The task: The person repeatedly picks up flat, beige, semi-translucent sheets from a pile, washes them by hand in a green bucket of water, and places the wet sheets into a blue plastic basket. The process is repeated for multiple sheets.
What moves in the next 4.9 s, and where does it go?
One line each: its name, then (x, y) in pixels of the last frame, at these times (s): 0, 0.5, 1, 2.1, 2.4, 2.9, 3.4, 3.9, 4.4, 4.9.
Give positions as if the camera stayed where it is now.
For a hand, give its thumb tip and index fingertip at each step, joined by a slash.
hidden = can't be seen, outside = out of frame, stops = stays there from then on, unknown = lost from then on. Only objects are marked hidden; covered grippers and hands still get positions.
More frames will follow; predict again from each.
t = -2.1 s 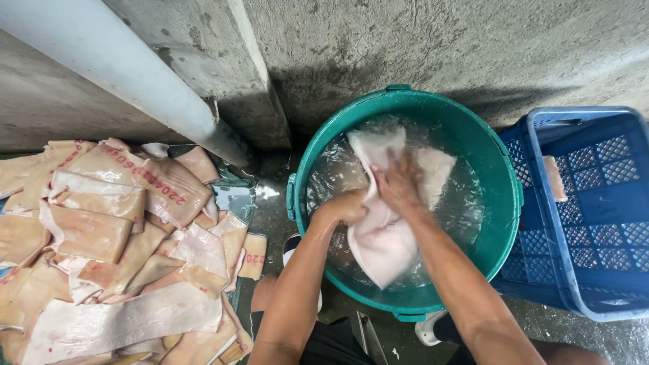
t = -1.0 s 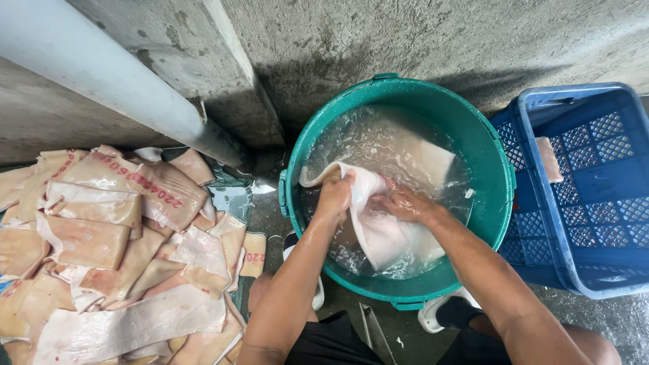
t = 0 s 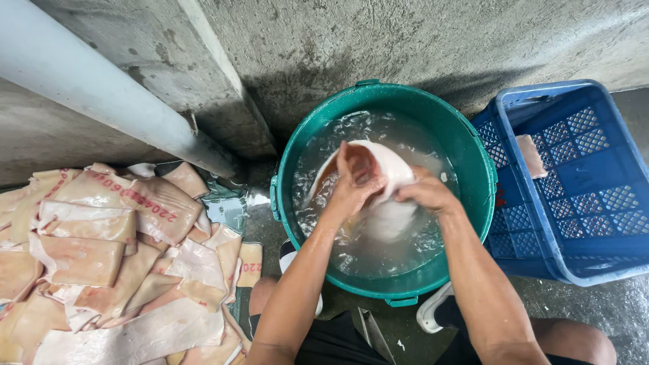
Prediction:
beige skin sheet with red stamp: (373, 182) (357, 182) (393, 173) (307, 95) (294, 150) (293, 152) (295, 152) (308, 166) (306, 160) (311, 160)
beige skin sheet with red stamp: (424, 167) (424, 167) (424, 167) (424, 167) (424, 167) (424, 167) (424, 167) (424, 167) (379, 198) (377, 198)
left hand: (386, 181)/(342, 147) (371, 233)/(371, 219) (397, 209)/(364, 187) (309, 148)/(310, 131) (283, 164)/(265, 160) (285, 172)/(266, 171) (254, 159)/(269, 168) (272, 176)/(238, 154) (295, 186)/(261, 160) (298, 182)/(265, 163)
right hand: (400, 195)/(391, 181) (357, 186)/(378, 166) (404, 164)/(394, 163) (340, 86)/(318, 38) (299, 122)/(299, 103) (284, 133)/(283, 115) (289, 129)/(303, 102) (328, 157)/(332, 147) (392, 163)/(422, 141) (367, 180)/(398, 150)

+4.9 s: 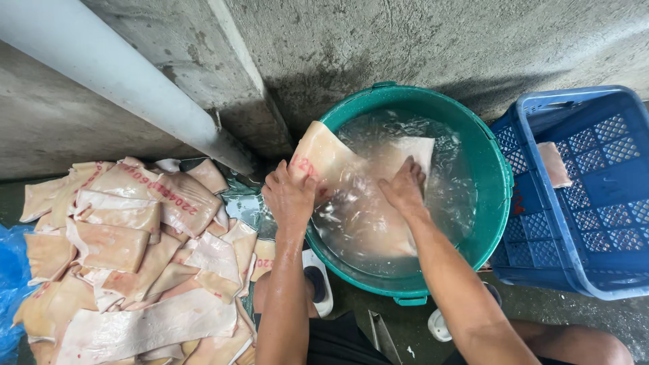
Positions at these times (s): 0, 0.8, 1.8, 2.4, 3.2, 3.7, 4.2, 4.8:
beige skin sheet with red stamp: (390, 198) (399, 199) (386, 180) (394, 191) (406, 176) (428, 176) (475, 164) (406, 192)
left hand: (313, 180)/(282, 161) (310, 181)/(293, 155) (374, 178)/(368, 184) (372, 186)/(372, 186) (373, 177)/(371, 172) (401, 190)/(375, 149) (393, 138)/(380, 126) (381, 204)/(369, 182)
right hand: (382, 181)/(414, 152) (407, 185)/(409, 183) (410, 161)/(410, 145) (383, 184)/(385, 156) (397, 215)/(414, 187) (420, 196)/(418, 179) (479, 132)/(471, 124) (401, 211)/(400, 196)

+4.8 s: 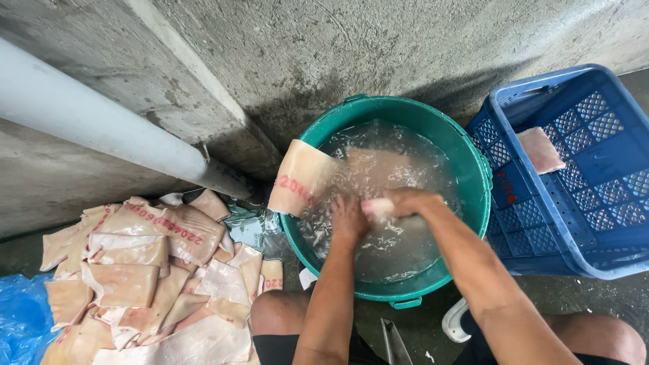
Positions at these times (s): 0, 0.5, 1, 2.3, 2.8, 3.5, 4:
beige skin sheet with red stamp: (303, 179) (303, 179) (303, 179) (303, 179) (290, 192) (367, 192) (386, 206)
beige skin sheet with red stamp: (379, 203) (406, 189) (385, 199) (390, 205) (383, 183) (371, 162) hidden
left hand: (371, 215)/(357, 194) (383, 195)/(378, 188) (344, 180)/(352, 184) (373, 192)/(363, 183) (369, 185)/(368, 179) (353, 182)/(359, 171) (346, 173)/(365, 176)
right hand: (390, 219)/(389, 205) (407, 166)/(406, 157) (360, 186)/(359, 171) (339, 169)/(320, 145) (289, 173)/(287, 172) (403, 179)/(392, 161) (383, 152)/(407, 125)

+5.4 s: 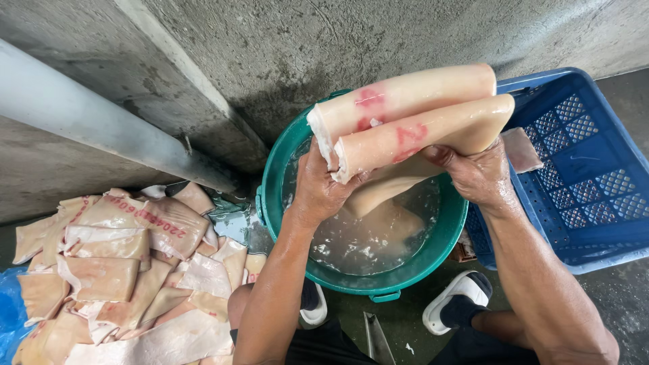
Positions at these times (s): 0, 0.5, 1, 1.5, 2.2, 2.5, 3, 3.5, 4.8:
beige skin sheet with red stamp: (406, 117) (411, 128) (410, 130) (410, 134) (397, 165) (401, 159) (403, 164) (524, 143) (565, 190)
beige skin sheet with red stamp: (396, 167) (401, 176) (400, 178) (401, 180) (393, 198) (397, 195) (398, 199) (510, 172) hidden
left hand: (372, 171)/(343, 122) (375, 172)/(351, 130) (375, 174)/(351, 130) (377, 176)/(352, 132) (370, 197)/(357, 163) (373, 195)/(360, 160) (376, 194)/(363, 159) (465, 156)/(469, 110) (575, 159)/(577, 147)
right hand: (428, 151)/(434, 120) (428, 159)/(436, 132) (428, 161)/(434, 135) (427, 163)/(432, 139) (415, 193)/(417, 172) (421, 189)/(423, 170) (420, 195)/(424, 174) (531, 182)/(544, 158) (565, 205)/(575, 204)

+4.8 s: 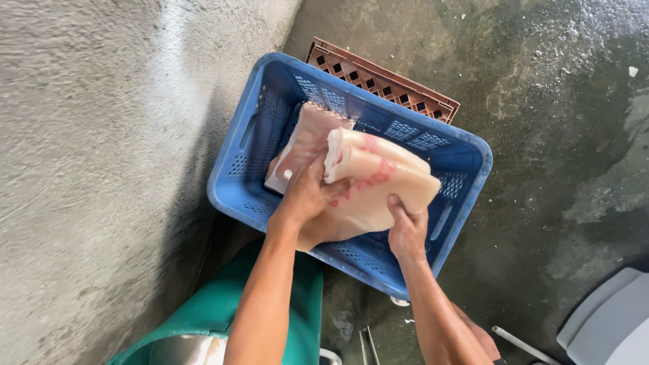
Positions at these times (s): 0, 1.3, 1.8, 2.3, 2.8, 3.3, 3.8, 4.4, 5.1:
beige skin sheet with red stamp: (377, 188) (365, 141) (369, 158) stops
beige and pink skin sheet: outside outside outside outside outside outside outside (267, 361) (267, 351)
left hand: (349, 184)/(341, 155) (375, 149)/(352, 112) (307, 201)/(257, 163) outside outside outside outside outside (255, 359)/(253, 351)
right hand: (392, 198)/(398, 181) (380, 114)/(383, 112) (307, 169)/(320, 134) outside outside/(231, 332) outside/(226, 349) outside (225, 319)/(240, 310) (259, 360)/(263, 338)

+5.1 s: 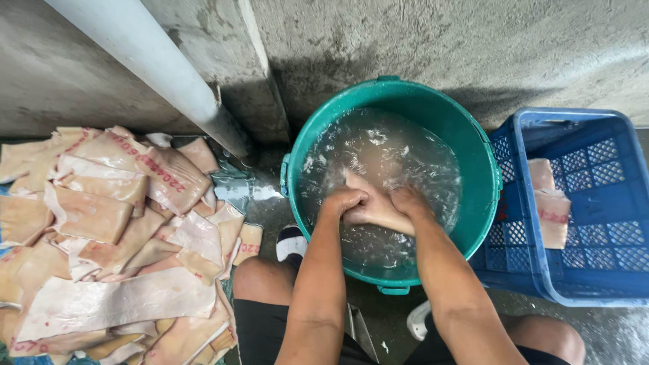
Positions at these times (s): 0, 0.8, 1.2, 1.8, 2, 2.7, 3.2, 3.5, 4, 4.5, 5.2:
beige and pink skin sheet: (375, 205) (380, 189) (385, 208) (385, 193) (373, 181) (374, 180) (386, 163) (344, 126) (267, 168) (298, 178) (313, 177)
left hand: (370, 197)/(357, 196) (362, 183)/(357, 181) (361, 200)/(358, 201) (372, 182)/(371, 176) (350, 164)/(344, 166) (366, 173)/(353, 174) (392, 177)/(378, 153) (344, 160)/(318, 139) (264, 177)/(248, 179) (274, 183)/(227, 182) (288, 176)/(270, 145)
right hand: (386, 198)/(398, 194) (400, 175)/(409, 159) (371, 177)/(380, 160) (389, 173)/(398, 167) (359, 182)/(357, 167) (384, 186)/(381, 182) (418, 164)/(419, 148) (386, 106)/(384, 88) (273, 124)/(265, 121) (271, 128)/(272, 128) (278, 144)/(278, 138)

